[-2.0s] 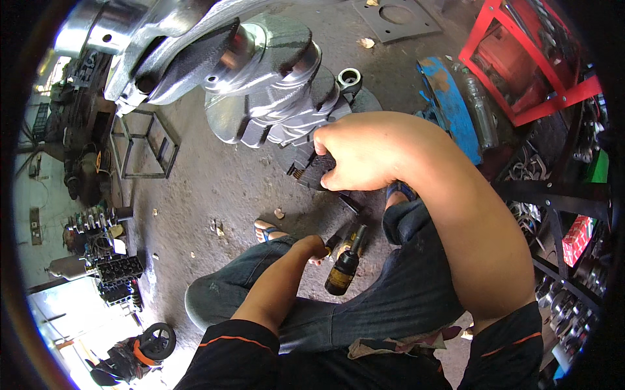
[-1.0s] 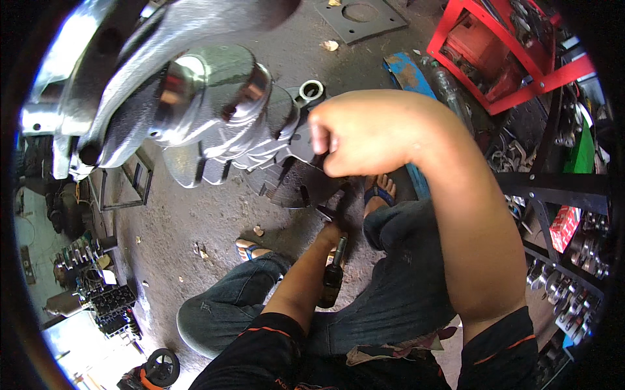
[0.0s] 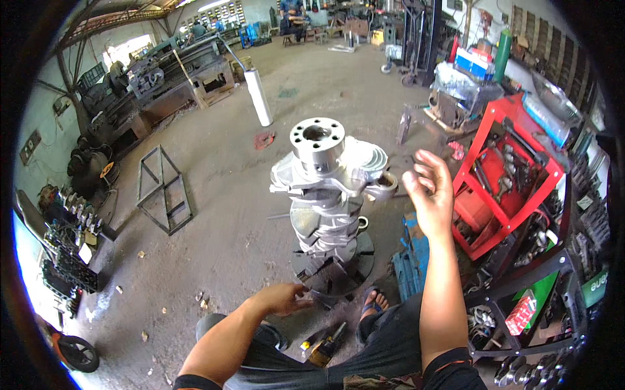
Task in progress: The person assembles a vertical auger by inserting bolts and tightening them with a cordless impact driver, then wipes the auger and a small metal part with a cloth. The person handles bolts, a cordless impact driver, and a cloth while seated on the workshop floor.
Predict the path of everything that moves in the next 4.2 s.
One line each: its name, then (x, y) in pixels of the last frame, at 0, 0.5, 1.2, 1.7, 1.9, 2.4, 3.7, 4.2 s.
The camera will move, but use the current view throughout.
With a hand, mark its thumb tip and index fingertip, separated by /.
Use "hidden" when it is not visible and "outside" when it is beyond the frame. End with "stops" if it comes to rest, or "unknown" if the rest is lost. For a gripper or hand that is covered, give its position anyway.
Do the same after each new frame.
steel crankshaft with attached rods: (324, 200) (324, 200) (324, 200) (324, 200) (324, 200) (338, 203) (289, 186) (299, 187)
small clear plastic container: (361, 156) (385, 152) (579, 241) hidden hidden hidden hidden hidden
left hand: (311, 305)/(304, 290) (317, 293)/(311, 276) (316, 294)/(314, 274) (267, 209)/(267, 205) (290, 176)/(277, 160) (340, 165)/(305, 153) (294, 100)/(274, 87) (308, 118)/(285, 112)
right hand: (403, 176)/(423, 152) (370, 180)/(399, 143) (574, 259)/(581, 236) (578, 206)/(587, 189) (445, 155)/(448, 133) (334, 189)/(331, 161) (371, 129)/(365, 145) (353, 196)/(360, 198)

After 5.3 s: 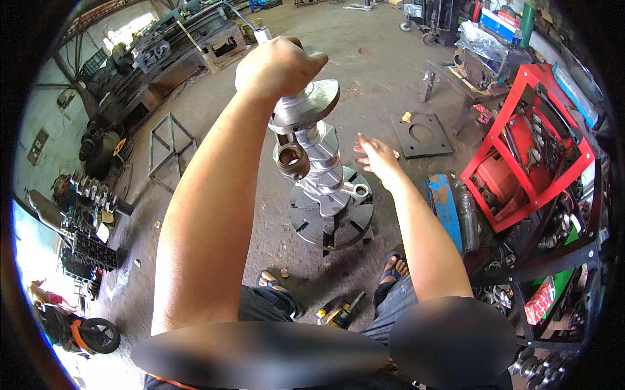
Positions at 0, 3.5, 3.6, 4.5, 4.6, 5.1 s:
steel crankshaft with attached rods: (311, 146) hidden hidden (283, 175) (283, 173) (232, 182)
round slotted lathe chuck: (331, 216) hidden hidden (320, 234) (320, 234) (298, 235)
right hand: (358, 136)/(357, 144) (347, 210)/(338, 218) (360, 224)/(348, 232) (368, 219)/(353, 232) (370, 219)/(356, 232) (346, 252)/(333, 255)

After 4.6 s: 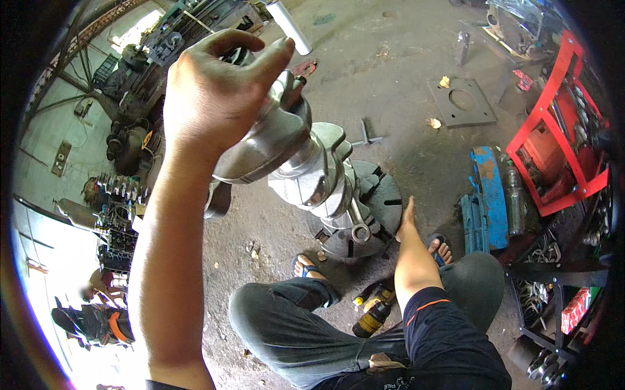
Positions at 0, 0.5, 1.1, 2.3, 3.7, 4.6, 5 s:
steel crankshaft with attached rods: (303, 161) (240, 177) (241, 184) (231, 166) (235, 181) stops
round slotted lathe chuck: (358, 214) (334, 216) (326, 221) (326, 225) (336, 230) stops
brown rag with pink edge: (384, 363) (384, 363) (384, 363) hidden hidden (310, 215) (295, 214)
left hand: (291, 48)/(254, 50) (212, 99)/(207, 80) (204, 102)/(203, 101) (190, 94)/(184, 106) (411, 373)/(426, 361) (296, 286)/(302, 209) (287, 238)/(296, 188)
right hand: (411, 196)/(397, 210) (386, 232)/(373, 235) (400, 199)/(394, 205) (368, 186)/(360, 205) (504, 105)/(471, 112) (555, 139)/(457, 93) (512, 126)/(398, 107)

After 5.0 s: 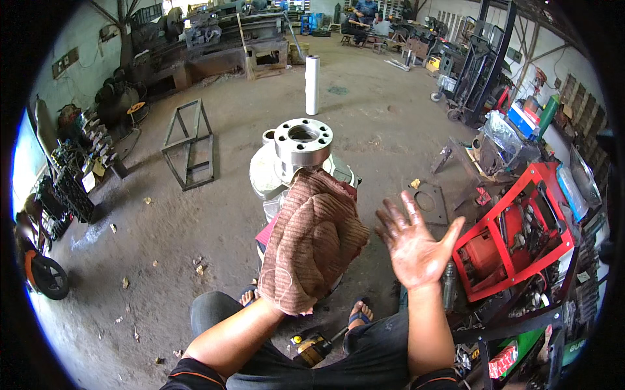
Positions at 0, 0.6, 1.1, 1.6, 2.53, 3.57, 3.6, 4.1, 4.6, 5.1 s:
brown rag with pink edge: (311, 239) (376, 286) (333, 273) (338, 272) (191, 211) (245, 211) (246, 210) (263, 209) (265, 206) (266, 231)
left hand: (321, 248)/(327, 219) (383, 326)/(369, 267) (332, 278)/(323, 259) (354, 295)/(334, 247) (172, 207)/(183, 200) (248, 218)/(245, 209) (246, 217)/(245, 208) (288, 225)/(265, 200) (285, 222)/(268, 198) (273, 239)/(266, 227)
right hand: (464, 220)/(404, 193) (389, 255)/(352, 248) (400, 251)/(332, 258) (390, 264)/(344, 244) (482, 226)/(438, 196) (487, 227)/(450, 201) (487, 227)/(450, 201) (488, 226)/(450, 200) (485, 224)/(447, 200) (480, 223)/(441, 199)

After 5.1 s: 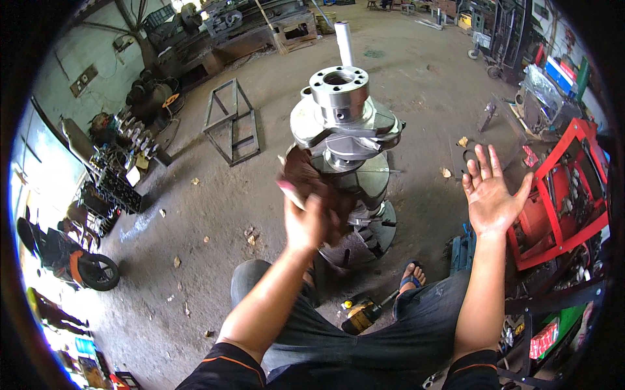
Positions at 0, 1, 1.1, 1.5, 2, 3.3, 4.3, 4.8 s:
brown rag with pink edge: (312, 187) (247, 198) (226, 191) (282, 166) (299, 194) (236, 248) (288, 304) (288, 304)
left hand: (321, 196)/(314, 184) (220, 183)/(227, 175) (200, 177)/(211, 173) (289, 142)/(291, 139) (299, 161)/(302, 163) (241, 264)/(236, 234) (341, 173)/(327, 150) (316, 179)/(315, 164)
right hand: (530, 174)/(489, 146) (536, 180)/(497, 149) (533, 178)/(494, 149) (512, 161)/(470, 144) (499, 148)/(462, 142) (486, 144)/(453, 140) (470, 149)/(447, 148) (476, 153)/(452, 149)

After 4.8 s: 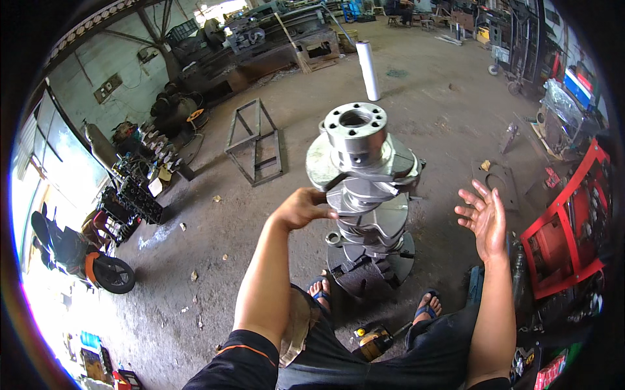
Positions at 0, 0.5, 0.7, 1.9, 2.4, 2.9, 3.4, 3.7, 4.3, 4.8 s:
left hand: (334, 213)/(334, 196) (325, 182)/(331, 179) (306, 190)/(316, 188) (347, 207)/(354, 203) (326, 210)/(323, 203) (349, 308)/(360, 285) (438, 350)/(471, 319) (330, 306)/(366, 278) (283, 265)/(281, 274) (266, 259)/(265, 270)
right hand: (496, 189)/(473, 183) (481, 188)/(461, 183) (485, 190)/(466, 182) (451, 203)/(445, 195) (446, 216)/(449, 203) (429, 221)/(436, 209) (433, 234)/(443, 223) (488, 241)/(501, 215) outside outside

